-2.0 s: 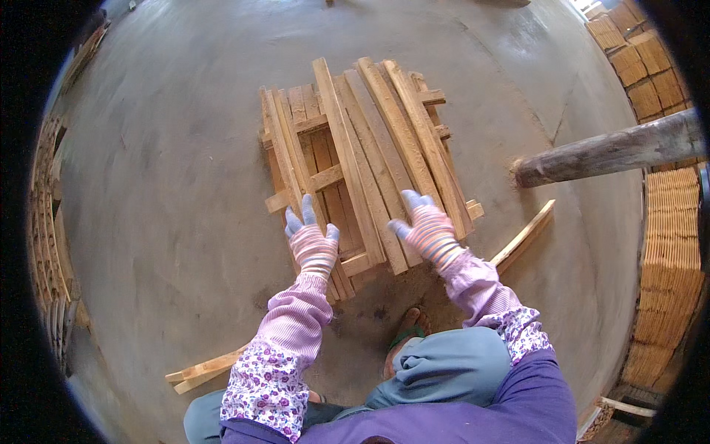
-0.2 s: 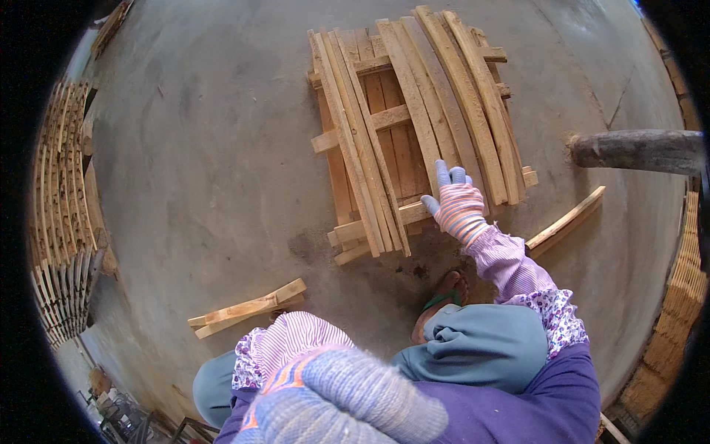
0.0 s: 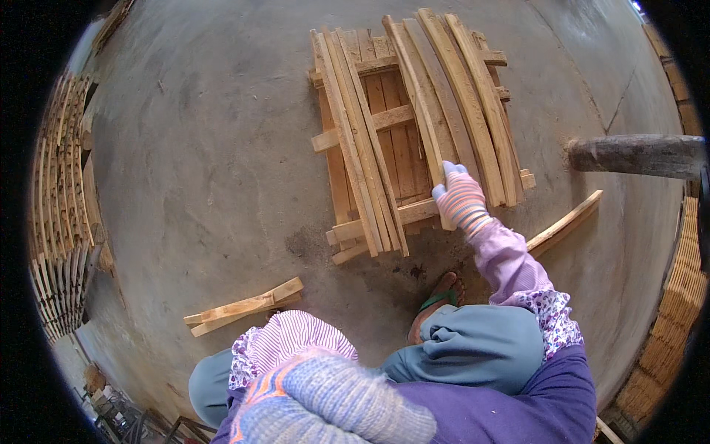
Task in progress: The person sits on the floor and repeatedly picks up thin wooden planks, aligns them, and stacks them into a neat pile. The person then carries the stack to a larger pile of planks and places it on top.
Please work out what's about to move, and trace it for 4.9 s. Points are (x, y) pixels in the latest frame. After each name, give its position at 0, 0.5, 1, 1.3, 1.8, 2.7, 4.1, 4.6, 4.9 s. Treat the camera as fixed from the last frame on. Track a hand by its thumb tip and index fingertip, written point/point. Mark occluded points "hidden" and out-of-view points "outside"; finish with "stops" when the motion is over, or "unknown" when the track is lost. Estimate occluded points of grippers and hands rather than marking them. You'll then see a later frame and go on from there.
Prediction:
tapered wooden plank: (423, 117) (422, 131) (406, 132) (413, 116) outside hidden hidden hidden hidden
thin tan wooden plank: (437, 120) (437, 120) (437, 120) (437, 120) (437, 120) (406, 123) hidden hidden hidden
greyish-brown wooden plank: (450, 111) (450, 111) (450, 111) (450, 111) (450, 111) (450, 111) (241, 162) (242, 300) (245, 302)
flat pale wooden plank: hidden hidden hidden hidden hidden (447, 108) (445, 109) (428, 122) (388, 142)
left hand: outside outside (381, 171)/(341, 135) (399, 184)/(369, 147) (394, 183)/(367, 147) (394, 178)/(364, 146) (236, 181)/(234, 173) (237, 312)/(237, 295) (247, 324)/(239, 297)
right hand: (438, 186)/(450, 163) (437, 186)/(433, 166) (414, 244)/(403, 231) (420, 234)/(415, 211) (464, 166)/(475, 140) (418, 191)/(408, 167) (456, 172)/(466, 144) (440, 177)/(436, 156) (411, 191)/(414, 173)

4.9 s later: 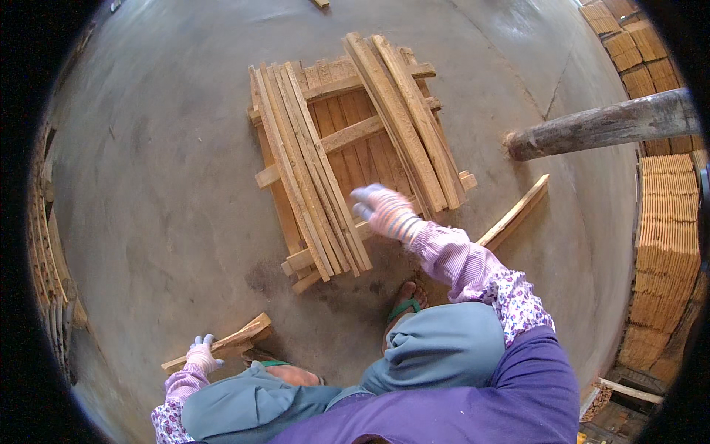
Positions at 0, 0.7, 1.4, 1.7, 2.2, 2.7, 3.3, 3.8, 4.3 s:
greyish-brown wooden plank: (217, 344) (211, 340) (205, 335) stops
wide tan wooden plank: (402, 120) (389, 128) (325, 166) (325, 166) hidden hidden hidden hidden hidden
light yellow wooden plank: (422, 118) (422, 118) (422, 118) (422, 118) (422, 118) (428, 118) (435, 125) (429, 127) (417, 123)
brown wooden plank: hidden hidden (384, 135) (384, 135) (324, 155) stops
left hand: (224, 366)/(211, 340) (308, 211)/(285, 173) unknown
right hand: (354, 211)/(355, 194) (400, 179)/(395, 166) (430, 175)/(425, 158) (404, 188)/(413, 162) (353, 224)/(351, 205) (440, 164)/(436, 150) (460, 148)/(430, 152) (429, 183)/(423, 159) (422, 173)/(415, 159)

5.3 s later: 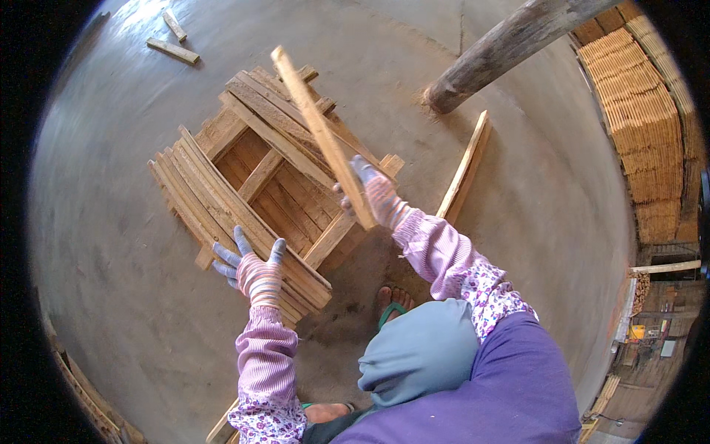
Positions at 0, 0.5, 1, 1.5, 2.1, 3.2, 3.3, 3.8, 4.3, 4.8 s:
bundle of thin wooden planks: (227, 222) (227, 222) (227, 222) (227, 222) (235, 245) (211, 294) stops
light yellow wooden plank: (325, 139) (484, 187) (482, 203) (482, 203) (482, 203) (482, 203) (482, 203) (482, 203) (485, 182) (473, 174)
small bunch of wooden planks: (236, 431) (236, 431) (236, 431) (236, 431) (236, 431) (251, 413) (254, 413) (248, 430) stops
rough bark-edged wooden plank: (286, 150) (286, 150) (286, 150) (286, 150) (295, 179) (258, 235) stops
wooden pallet with crossbars: (266, 169) (266, 169) (266, 169) (266, 169) (266, 195) (221, 252) stops
left hand: (286, 244)/(237, 229) (277, 244)/(236, 229) (211, 290)/(221, 292) (222, 275)/(234, 271) (233, 282)/(235, 279) (273, 412)/(253, 397) (273, 414)/(252, 400) (233, 396)/(218, 373) (250, 375)/(243, 349) (273, 377)/(264, 353)
right hand: (358, 158)/(339, 173) (464, 249)/(475, 249) (375, 134)/(390, 119) (329, 138)/(323, 154) (325, 148)/(320, 165) (326, 249)/(319, 222) (319, 244)/(313, 216) (476, 221)/(491, 219) (469, 203)/(471, 203) (447, 207)/(468, 197)

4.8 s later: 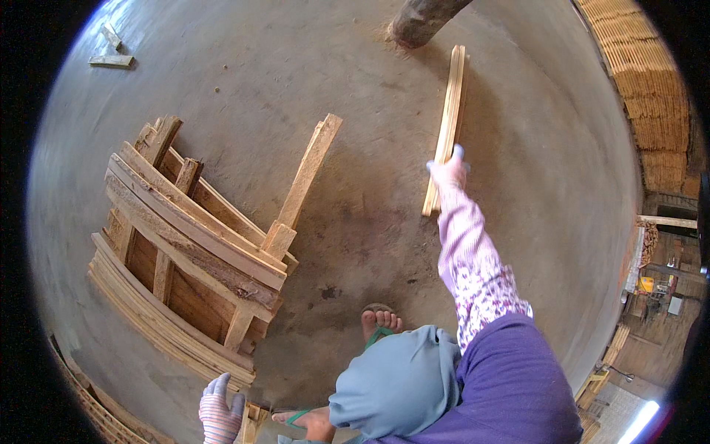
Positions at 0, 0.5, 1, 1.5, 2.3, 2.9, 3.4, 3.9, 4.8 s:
light yellow wooden plank: (448, 128) (468, 194) (457, 239) (420, 333) (420, 333) hidden hidden hidden hidden
small bunch of wooden planks: (446, 131) (461, 190) (458, 230) (460, 246) stops
reddish wooden plank: (194, 224) (194, 224) (194, 224) (170, 241) (515, 211) (478, 202) hidden hidden hidden
rough bark-edged wooden plank: (183, 258) (183, 258) (183, 258) (183, 258) (174, 276) (160, 302) (170, 319) (59, 217) hidden
left hand: (240, 395)/(226, 373) (265, 396)/(253, 373) (255, 349)/(238, 325) (265, 305)/(242, 288) (244, 257)/(193, 251) (178, 294)/(191, 291) (203, 316)/(212, 293) (204, 328)/(159, 327) (206, 325)/(161, 322)
right hand: (428, 164)/(456, 150) (437, 235)/(469, 212) (437, 216)/(467, 190) (231, 259)/(231, 227) (500, 227)/(515, 228) (458, 212)/(490, 208) (263, 350)/(261, 323) (122, 209)/(124, 163) (272, 315)/(240, 274)

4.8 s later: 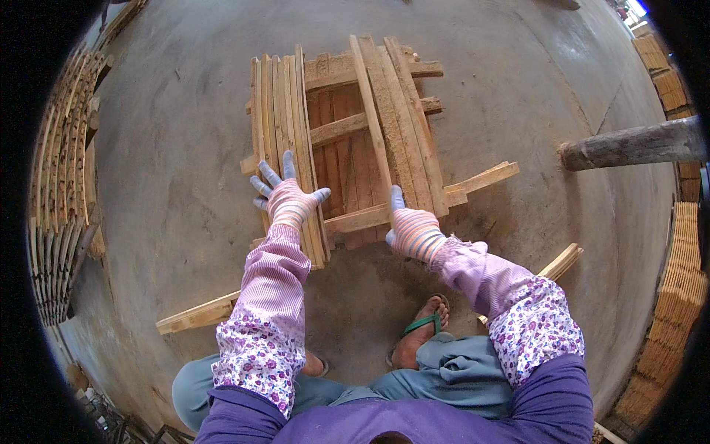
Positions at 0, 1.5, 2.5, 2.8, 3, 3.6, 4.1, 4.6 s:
narrow wooden plank: (377, 139) (315, 145) hidden hidden hidden hidden hidden hidden
rough brown wooden plank: (394, 128) (558, 236) (555, 282) hidden hidden hidden hidden hidden
smooth pale wooden plank: (409, 131) (409, 131) (370, 138) (367, 143) (358, 148) (348, 149) (348, 149) (326, 142)
mottled wooden plank: (422, 124) (422, 124) (422, 124) (429, 124) (426, 128) (409, 128) (484, 181) (533, 278)
left hand: (327, 195)/(285, 153) (396, 189)/(381, 159) (367, 163)/(375, 170) (367, 171)/(370, 172) (358, 176)/(362, 174) (382, 191)/(375, 176) (431, 255)/(432, 234) (341, 191)/(325, 159)
right hand: (393, 237)/(401, 190) (539, 273)/(549, 271) (462, 205)/(476, 178) (430, 163)/(421, 146) (439, 151)/(424, 151) (414, 174)/(400, 160) (473, 195)/(492, 178) (517, 272)/(538, 271)

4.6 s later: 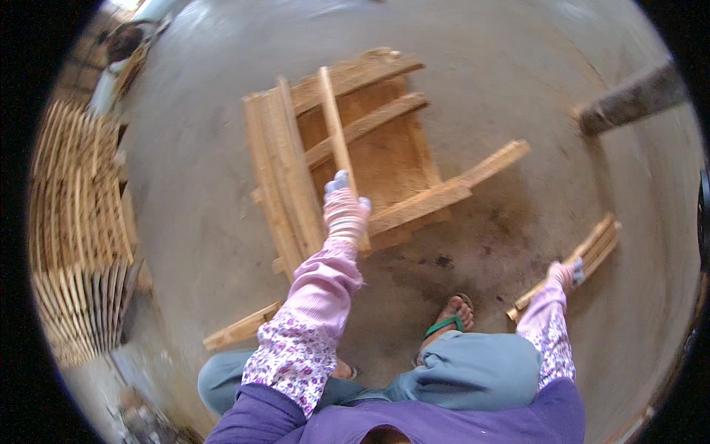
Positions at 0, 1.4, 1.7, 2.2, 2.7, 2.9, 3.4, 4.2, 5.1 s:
bundle of thin wooden planks: (284, 183) (279, 193) (283, 194) (268, 202) (276, 199) (277, 199) (281, 200) (281, 193) (283, 214)
smooth pale wooden plank: (344, 158) (320, 169) hidden hidden hidden hidden hidden hidden hidden
left hand: (360, 199)/(342, 173) (289, 213)/(265, 190) (297, 222)/(276, 200) (262, 225)/(280, 202) (275, 230)/(275, 200) (270, 231)/(270, 200) (291, 231)/(265, 208) (287, 224)/(261, 208) (289, 231)/(270, 227)
right hand: (557, 264)/(579, 261) (294, 188)/(315, 165) (303, 222)/(322, 180) (298, 213)/(305, 208) (304, 211)/(313, 200) (305, 210)/(318, 198) (304, 200)/(309, 192) (306, 197)/(316, 180) (292, 218)/(307, 196)

